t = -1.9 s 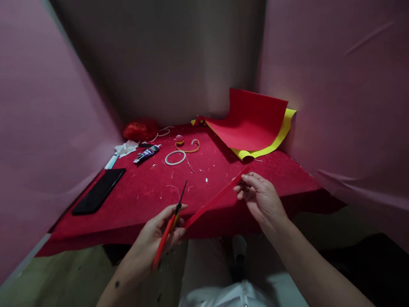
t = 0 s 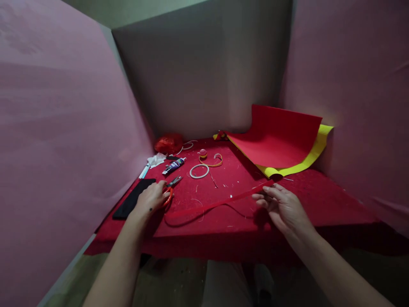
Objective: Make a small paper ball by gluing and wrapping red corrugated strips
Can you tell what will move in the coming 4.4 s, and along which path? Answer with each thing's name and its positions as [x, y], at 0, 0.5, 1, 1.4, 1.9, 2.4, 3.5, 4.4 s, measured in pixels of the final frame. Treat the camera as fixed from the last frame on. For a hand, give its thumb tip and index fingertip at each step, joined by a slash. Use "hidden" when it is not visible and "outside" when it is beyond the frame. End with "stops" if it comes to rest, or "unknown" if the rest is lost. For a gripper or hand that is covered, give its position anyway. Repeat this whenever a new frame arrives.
scissors with red and yellow handles: [168, 191] [168, 176] stops
red corrugated paper strip: [217, 203] [215, 187] [200, 194] [233, 156] stops
red and yellow paper ball: [203, 154] [203, 154] [203, 154] [203, 154] [203, 153] [224, 148] [229, 160] [228, 162]
left hand: [171, 191]/[167, 191] [211, 181]/[213, 176] [197, 163]/[197, 161] [203, 151]/[202, 146] [206, 151]/[205, 147] [225, 156]/[228, 137] unknown
right hand: [262, 188]/[270, 189] [230, 176]/[236, 178] [229, 165]/[232, 158] [228, 171]/[224, 164] [230, 168]/[225, 165] [234, 152]/[231, 152] [234, 158]/[230, 158] [232, 160]/[229, 162]

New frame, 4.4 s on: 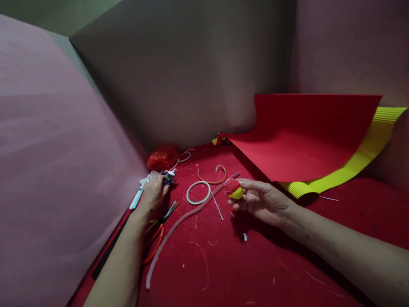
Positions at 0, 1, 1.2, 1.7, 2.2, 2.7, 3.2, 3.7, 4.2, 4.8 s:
purple glue tube: [166, 179] [197, 189] [203, 195] [205, 197] [205, 199] [205, 200] [204, 198] [205, 200] stops
left hand: [171, 184]/[169, 180] [199, 198]/[202, 183] [204, 203]/[209, 186] [204, 205]/[209, 189] [204, 206]/[210, 190] [205, 208]/[210, 192] [205, 206]/[209, 191] [206, 208]/[210, 193] stops
right hand: [239, 183]/[236, 186] [239, 182]/[237, 185] [240, 181]/[241, 183] [241, 181]/[241, 184] [239, 183]/[236, 185] [240, 181]/[238, 183] [239, 182]/[237, 185] [238, 182]/[237, 184] [239, 183]/[240, 182] [239, 182]/[239, 177]

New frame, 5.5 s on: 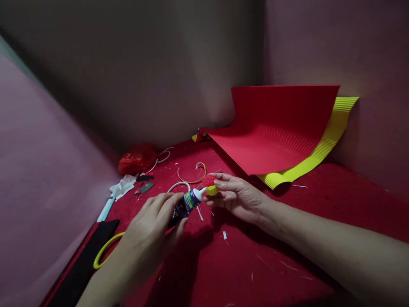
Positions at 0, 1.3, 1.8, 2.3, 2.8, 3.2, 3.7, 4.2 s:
red and yellow paper ball: [210, 187] [210, 185] [212, 183] [209, 183] [210, 182] [210, 181] [210, 180] [211, 178]
right hand: [214, 184]/[216, 177] [216, 181]/[216, 178] [212, 193]/[218, 182] [212, 188]/[215, 181] [215, 184]/[212, 184] [215, 181]/[213, 182] [217, 179]/[213, 178] [219, 177]/[215, 176]

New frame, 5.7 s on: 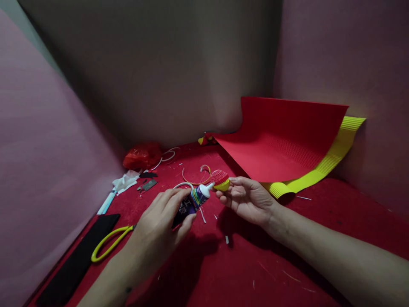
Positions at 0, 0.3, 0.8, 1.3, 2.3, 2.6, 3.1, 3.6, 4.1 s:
red and yellow paper ball: [220, 181] [219, 183] [219, 181] [220, 179] [228, 175] [226, 176] [223, 177] [219, 178] [218, 177]
purple glue tube: [191, 202] [194, 203] [195, 200] [189, 201] [195, 209] [195, 209] [196, 210] [197, 209] [194, 203]
left hand: [190, 212]/[192, 193] [192, 211]/[194, 192] [189, 209]/[195, 192] [189, 209]/[191, 191] [196, 218]/[202, 206] [196, 217]/[200, 208] [196, 219]/[203, 203] [195, 219]/[201, 202] [193, 213]/[193, 192]
right hand: [228, 180]/[227, 181] [227, 181]/[222, 182] [225, 185]/[222, 182] [229, 180]/[219, 182] [237, 176]/[233, 187] [236, 176]/[234, 188] [232, 177]/[229, 185] [228, 178]/[218, 186] [227, 178]/[218, 185]

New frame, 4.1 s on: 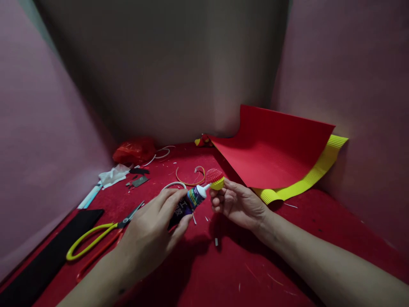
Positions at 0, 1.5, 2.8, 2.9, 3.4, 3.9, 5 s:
purple glue tube: [188, 203] [191, 211] [183, 217] [182, 217] [184, 218] [188, 220] [184, 228]
left hand: [186, 213]/[188, 192] [192, 220]/[197, 207] [191, 215]/[191, 208] [191, 215]/[192, 208] [193, 217]/[194, 210] [195, 221]/[196, 213] [193, 219]/[198, 210]
right hand: [224, 180]/[214, 186] [219, 185]/[216, 185] [221, 184]/[217, 185] [219, 183]/[217, 182] [213, 189]/[216, 180] [214, 193]/[213, 181] [218, 189]/[212, 182]

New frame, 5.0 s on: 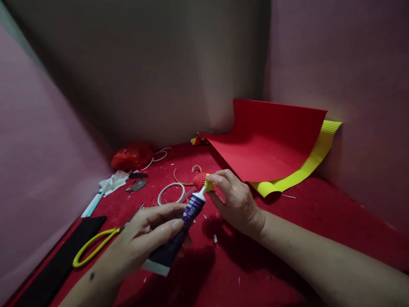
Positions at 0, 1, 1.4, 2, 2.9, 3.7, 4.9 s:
red and yellow paper ball: [203, 182] [202, 184] [206, 178] [206, 185] [191, 203] [189, 203] [192, 209]
purple glue tube: [179, 229] [170, 213] [168, 213] [169, 207] stops
left hand: [186, 219]/[194, 210] [174, 208]/[181, 192] [170, 209]/[178, 193] [176, 207]/[182, 194] [187, 203]/[184, 195] [188, 204]/[180, 198] [191, 212]/[183, 197]
right hand: [212, 187]/[204, 181] [207, 196]/[206, 181] [212, 181]/[211, 178] [217, 183]/[209, 189] [204, 196]/[202, 212] [207, 201]/[204, 195] [201, 210]/[199, 200]

